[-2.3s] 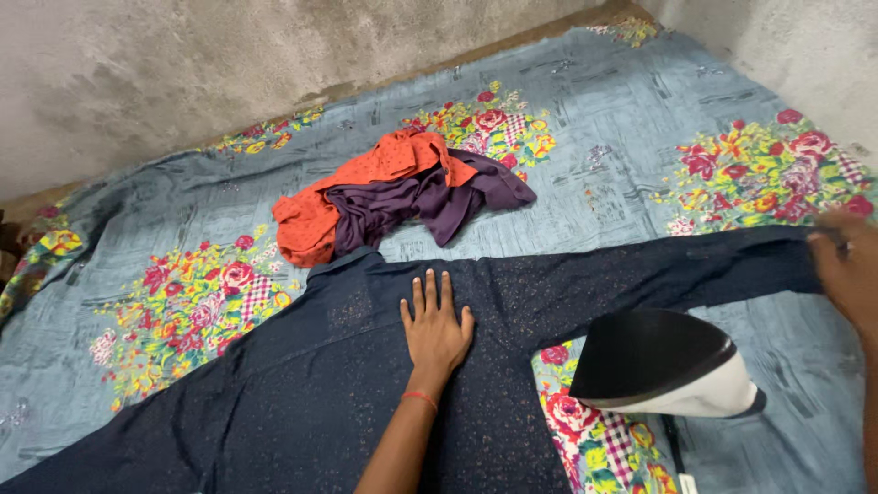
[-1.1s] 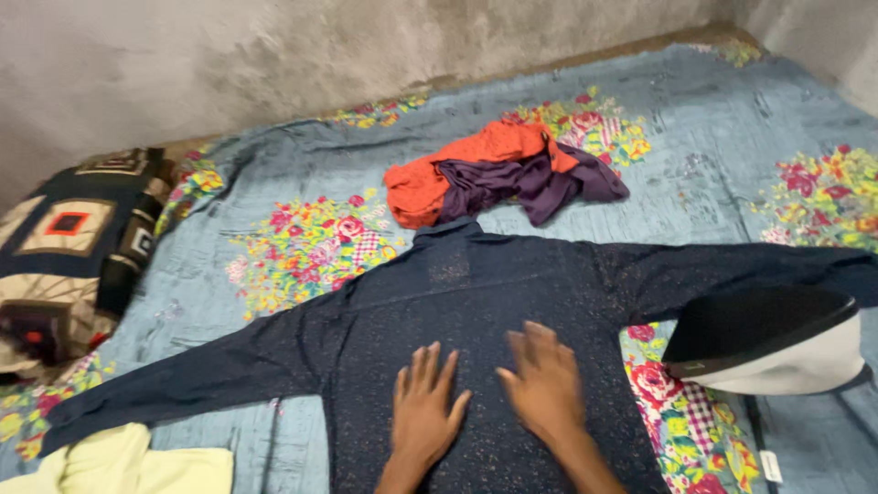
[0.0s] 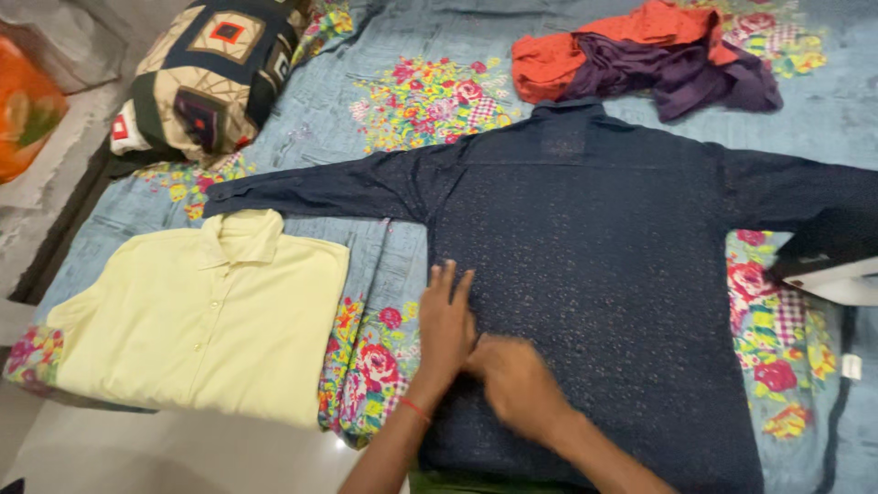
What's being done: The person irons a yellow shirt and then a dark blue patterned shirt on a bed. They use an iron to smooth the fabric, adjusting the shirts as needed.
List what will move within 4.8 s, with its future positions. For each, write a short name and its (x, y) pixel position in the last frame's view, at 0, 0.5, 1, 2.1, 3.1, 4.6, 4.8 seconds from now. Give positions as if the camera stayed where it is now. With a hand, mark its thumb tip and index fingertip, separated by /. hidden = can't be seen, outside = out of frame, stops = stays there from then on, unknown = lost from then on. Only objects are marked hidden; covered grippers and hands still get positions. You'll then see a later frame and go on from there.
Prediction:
white and black iron: (837, 261) (837, 261) (837, 261) (735, 171) (533, 181) (600, 172) (616, 166)
dark blue patterned shirt: (579, 281) (555, 271) stops
left hand: (471, 309)/(468, 274) (500, 371)/(496, 320) (516, 409)/(508, 350) (737, 173)/(728, 171) (495, 180)/(487, 148) (564, 178)/(563, 143) (576, 185)/(572, 151)
right hand: (486, 387)/(475, 373) (671, 411)/(704, 372) (699, 387)/(741, 352) (742, 186)/(776, 136) (537, 164)/(522, 122) (611, 159)/(608, 113) (624, 155)/(622, 110)

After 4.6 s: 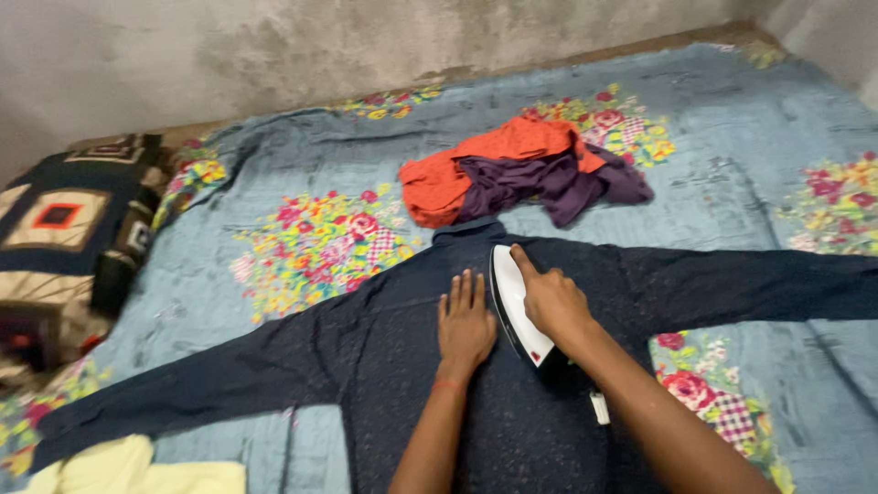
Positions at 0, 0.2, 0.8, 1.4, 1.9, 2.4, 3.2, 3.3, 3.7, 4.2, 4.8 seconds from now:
white and black iron: (524, 307) (540, 298) (584, 299) (609, 302) (620, 338) (605, 387) (562, 382) (561, 421) (517, 389) (466, 386) (424, 411)
left hand: (490, 313)/(478, 275) (504, 320)/(490, 283) (501, 321)/(487, 283) (534, 345)/(526, 302) (567, 369)/(554, 326) (544, 405)/(521, 359) (467, 407)/(440, 365) (445, 415)/(416, 375) (434, 421)/(405, 381) (409, 424)/(378, 385) (341, 420)/(329, 389)
right hand: (531, 292)/(515, 244) (544, 285)/(528, 238) (590, 284)/(572, 240) (614, 287)/(597, 240) (626, 325)/(604, 271) (609, 366)/(584, 311) (561, 361)/(549, 307) (567, 395)/(545, 337) (524, 371)/(501, 316) (473, 368)/(453, 313) (432, 391)/(409, 335)

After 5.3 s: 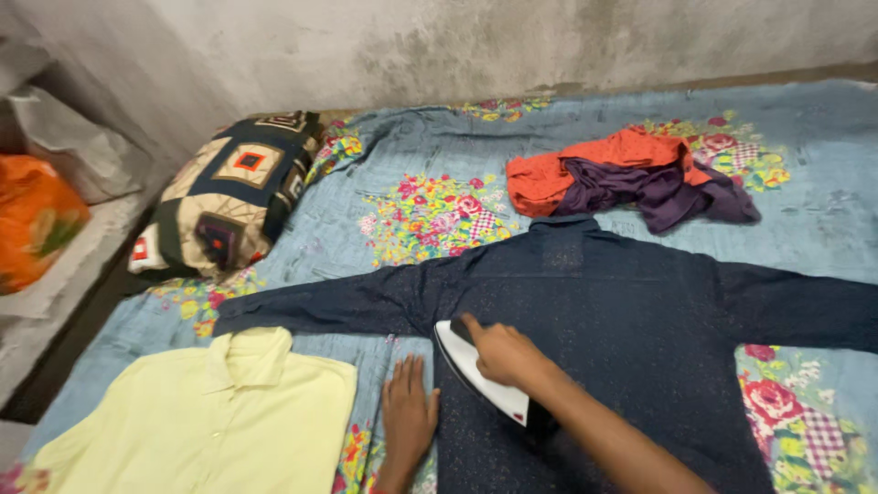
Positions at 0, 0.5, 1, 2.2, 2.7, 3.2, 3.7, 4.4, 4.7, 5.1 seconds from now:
white and black iron: (483, 372) (497, 423) (495, 408) (606, 429) (643, 425) (690, 414) (744, 416) (738, 456) outside outside
left hand: (436, 388)/(417, 356) (445, 426)/(428, 389) (437, 393)/(424, 371) (507, 405)/(482, 365) (582, 409)/(578, 359) (644, 426)/(628, 377) (643, 425)/(626, 375) (642, 455)/(625, 403) (618, 488)/(601, 431) outside/(592, 442)
right hand: (491, 357)/(470, 311) (503, 405)/(473, 351) (498, 390)/(462, 339) (615, 412)/(587, 350) (657, 409)/(632, 346) (703, 402)/(687, 338) (753, 406)/(739, 341) (748, 449)/(729, 373) outside/(735, 465) outside/(689, 437)

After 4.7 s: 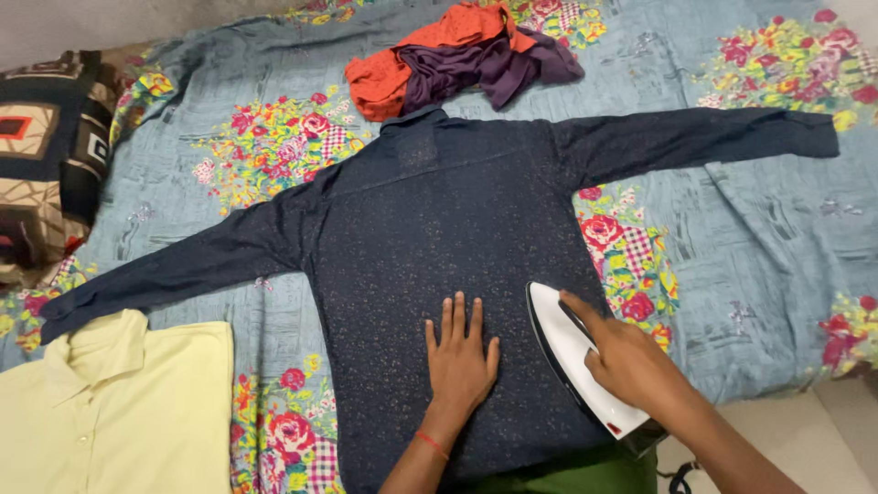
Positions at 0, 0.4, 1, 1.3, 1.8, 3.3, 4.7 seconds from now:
white and black iron: (587, 362) (559, 346) (520, 383) (497, 375) (479, 410) (371, 454) (384, 363)
left hand: (495, 337)/(475, 298) (495, 348)/(468, 309) (461, 379)/(446, 345) (449, 382)/(441, 355) (416, 400)/(401, 372) (319, 441)/(299, 421) (396, 409)/(357, 376)
right hand: (593, 348)/(567, 285) (566, 336)/(534, 276) (525, 372)/(496, 310) (500, 363)/(472, 305) (482, 402)/(445, 339) (365, 454)/(331, 395) (380, 348)/(337, 309)

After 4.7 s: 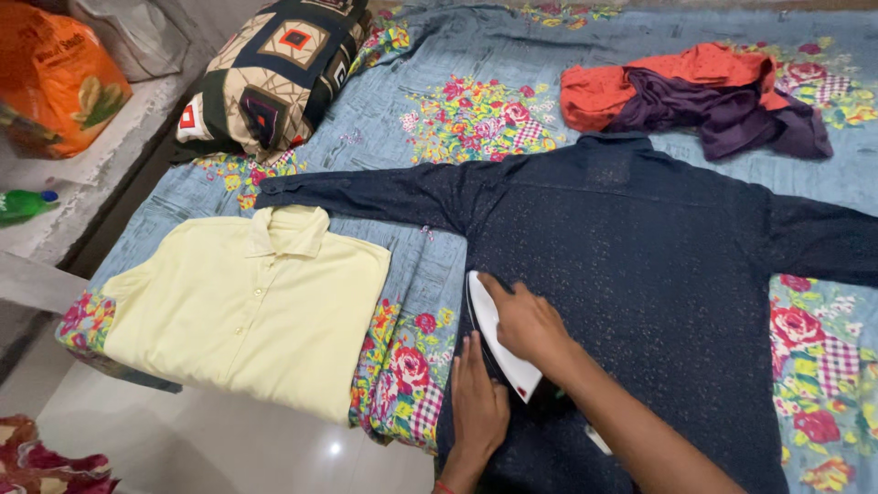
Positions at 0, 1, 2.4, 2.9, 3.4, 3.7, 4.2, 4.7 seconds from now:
white and black iron: (506, 336) (572, 356) (660, 338) (696, 357) (765, 411) (769, 390) (749, 423) (712, 458)
left hand: (494, 383)/(472, 337) (508, 383)/(486, 333) (598, 350)/(592, 305) (614, 350)/(617, 299) (653, 368)/(657, 318) (662, 376)/(665, 328) (655, 389)/(657, 340) (630, 397)/(623, 347)
right hand: (508, 321)/(482, 269) (576, 344)/(564, 284) (666, 324)/(661, 266) (707, 339)/(708, 278) (775, 394)/(773, 326) (776, 377)/(780, 311) (763, 412)/(760, 338) (718, 452)/(713, 372)

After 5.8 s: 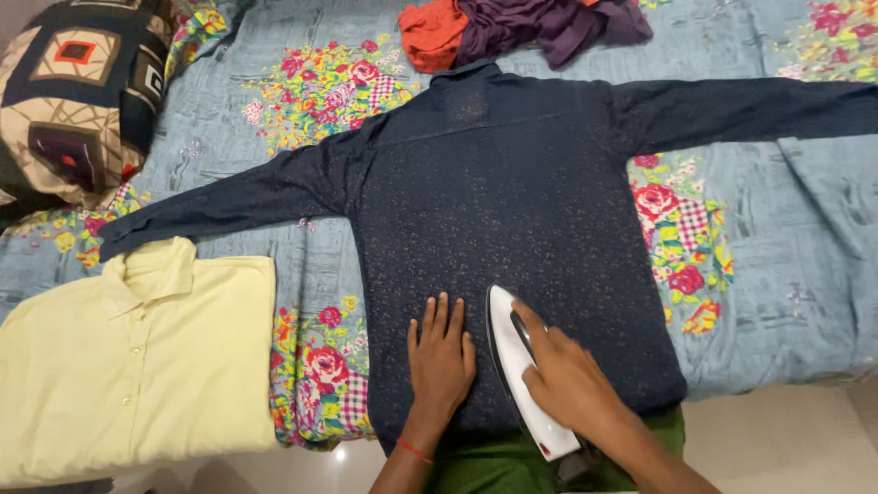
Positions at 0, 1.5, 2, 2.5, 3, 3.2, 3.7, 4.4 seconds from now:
white and black iron: (532, 373) (407, 374) (390, 389) (459, 258) (465, 239) (490, 235) (538, 242) (577, 222)
left hand: (465, 334)/(457, 301) (309, 371)/(313, 328) (302, 364)/(306, 331) (408, 230)/(396, 205) (424, 246)/(411, 206) (435, 241)/(420, 208) (438, 248)/(426, 215) (520, 244)/(512, 207)
right hand: (530, 365)/(522, 294) (401, 369)/(382, 309) (391, 376)/(372, 313) (451, 239)/(438, 186) (465, 224)/(447, 175) (490, 216)/(477, 166) (538, 224)/(524, 173) (579, 205)/(574, 153)

